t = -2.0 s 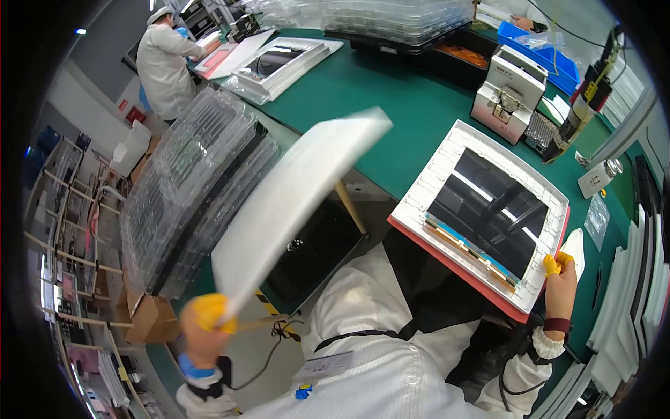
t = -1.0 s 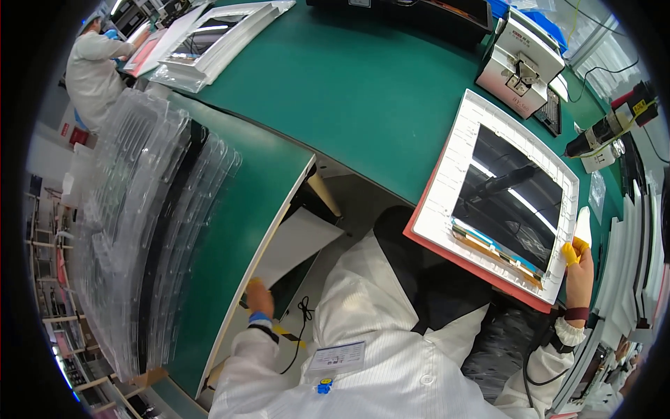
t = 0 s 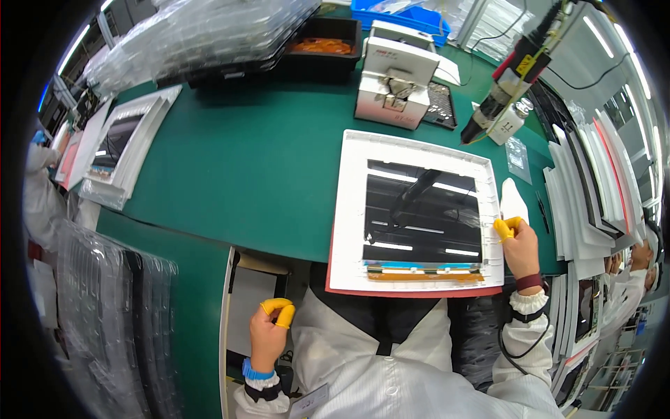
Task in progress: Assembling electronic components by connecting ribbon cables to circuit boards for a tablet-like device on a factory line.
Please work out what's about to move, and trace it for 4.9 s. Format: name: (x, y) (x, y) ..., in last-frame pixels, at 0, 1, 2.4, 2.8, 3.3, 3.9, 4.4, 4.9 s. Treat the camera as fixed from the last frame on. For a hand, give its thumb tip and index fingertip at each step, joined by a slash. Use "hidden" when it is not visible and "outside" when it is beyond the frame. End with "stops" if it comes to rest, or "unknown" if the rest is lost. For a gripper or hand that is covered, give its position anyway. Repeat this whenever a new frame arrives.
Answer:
display panel in white frame: (421, 215) (408, 227) (390, 222) (390, 216) stops
left hand: (290, 309)/(285, 302) (325, 231)/(320, 223) (294, 222)/(291, 219) (299, 208)/(295, 207) (305, 208)/(300, 203) (295, 204)/(291, 203) (298, 205)/(293, 202) (291, 204)/(286, 195)
right hand: (500, 228)/(505, 227) (491, 244)/(498, 246) (474, 238)/(487, 237) (478, 227)/(486, 227) (484, 227)/(489, 229) (481, 229)/(484, 230) (482, 229)/(488, 231) (493, 233)/(503, 215)

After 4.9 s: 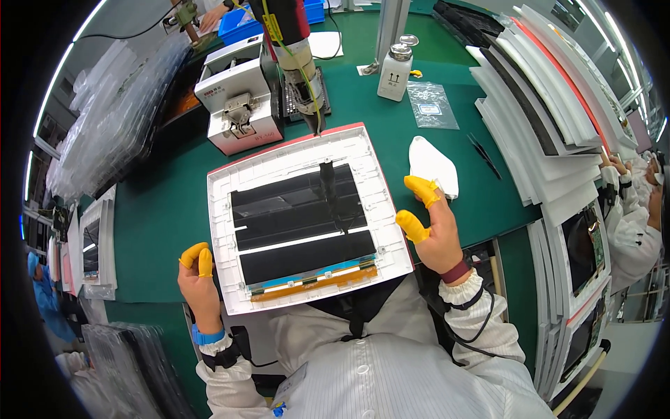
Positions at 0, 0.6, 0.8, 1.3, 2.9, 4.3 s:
left hand: (206, 253)/(202, 246) (214, 260)/(210, 249) (211, 258)/(207, 247) (223, 266)/(209, 254) unknown
right hand: (398, 215)/(409, 187) (409, 220)/(412, 212) (420, 214)/(419, 217) (444, 202)/(437, 191) (433, 186)/(427, 171) (470, 180)/(465, 163)

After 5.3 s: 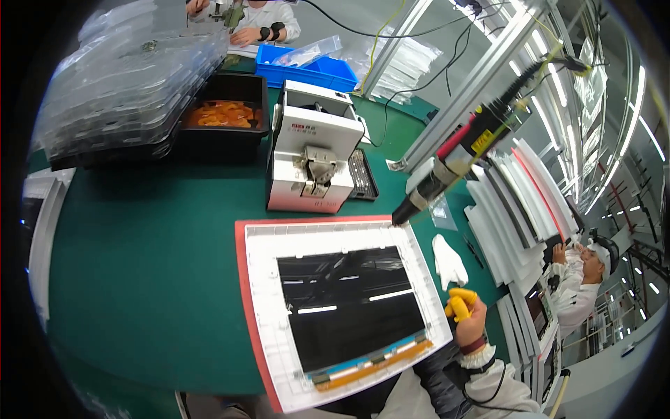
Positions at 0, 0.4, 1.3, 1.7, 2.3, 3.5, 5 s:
left hand: (248, 382)/(241, 377) (269, 383)/(264, 379) (245, 382)/(241, 378) (234, 389)/(230, 384) (218, 389)/(218, 386) outside/(254, 406) unknown
right hand: (453, 298)/(450, 292) (455, 301)/(453, 295) (449, 302)/(448, 296) (442, 300)/(442, 292) (431, 305)/(430, 295) (433, 295)/(428, 292) (441, 278)/(430, 275)

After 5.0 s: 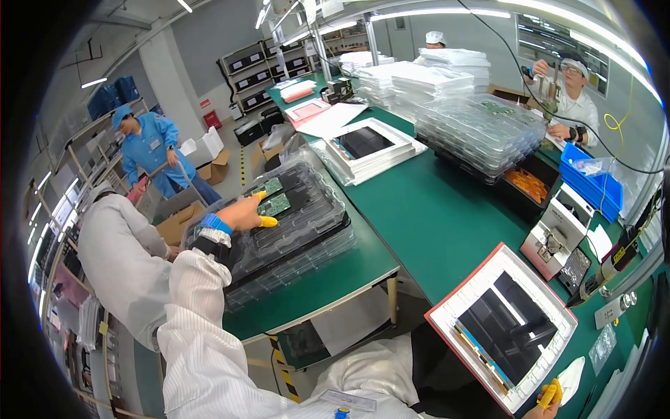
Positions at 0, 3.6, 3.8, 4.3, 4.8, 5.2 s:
green circuit board on black bracket: (275, 204) hidden hidden (551, 380) (551, 400) (543, 387)
left hand: (269, 221)/(262, 193) (537, 388)/(604, 322) (530, 384)/(594, 312) (458, 366)/(482, 237) (458, 349)/(470, 336) (474, 357)/(492, 347)
right hand: (553, 387)/(552, 382) (482, 390)/(500, 381) (473, 375)/(493, 367) (521, 402)/(528, 396) (556, 416)/(558, 411) (552, 397)/(550, 394)

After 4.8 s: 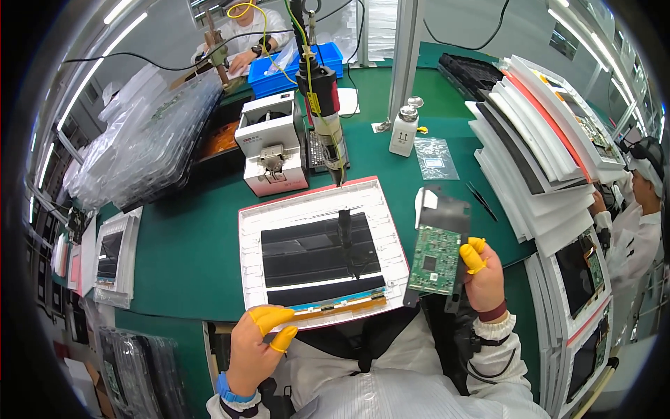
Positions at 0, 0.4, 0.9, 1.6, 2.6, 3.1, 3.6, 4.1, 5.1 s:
green circuit board on black bracket: (439, 249) (415, 254) (406, 244) (395, 243) (364, 243) (360, 249) (361, 251) (356, 251) (355, 247)
left hand: (294, 332)/(287, 315) (321, 315)/(320, 294) (332, 328)/(331, 303) (337, 320)/(339, 307) (339, 319)/(336, 310) (338, 319)/(338, 307) (343, 317)/(341, 304) (330, 312)/(338, 303) (335, 311)/(337, 301)
right hand: (465, 248)/(461, 242) (437, 244)/(433, 241) (430, 237)/(427, 233) (419, 242)/(419, 240) (385, 231)/(386, 233) (381, 238)/(384, 235) (383, 240)/(386, 237) (390, 235)/(382, 233) (381, 233)/(378, 229)

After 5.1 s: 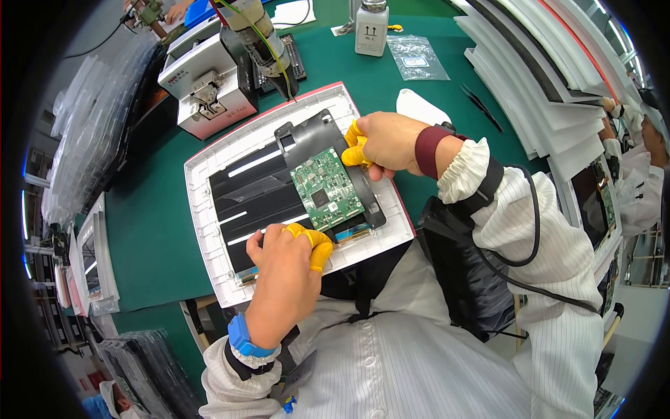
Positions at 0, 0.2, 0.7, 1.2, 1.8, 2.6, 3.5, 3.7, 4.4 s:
right hand: (356, 153)/(353, 149) (353, 155)/(354, 150) (361, 155)/(354, 151) (361, 157)/(355, 156) (371, 162)/(364, 159) (377, 162)/(380, 159) (321, 147)/(320, 137) (322, 145)/(320, 136) (322, 145)/(305, 132)

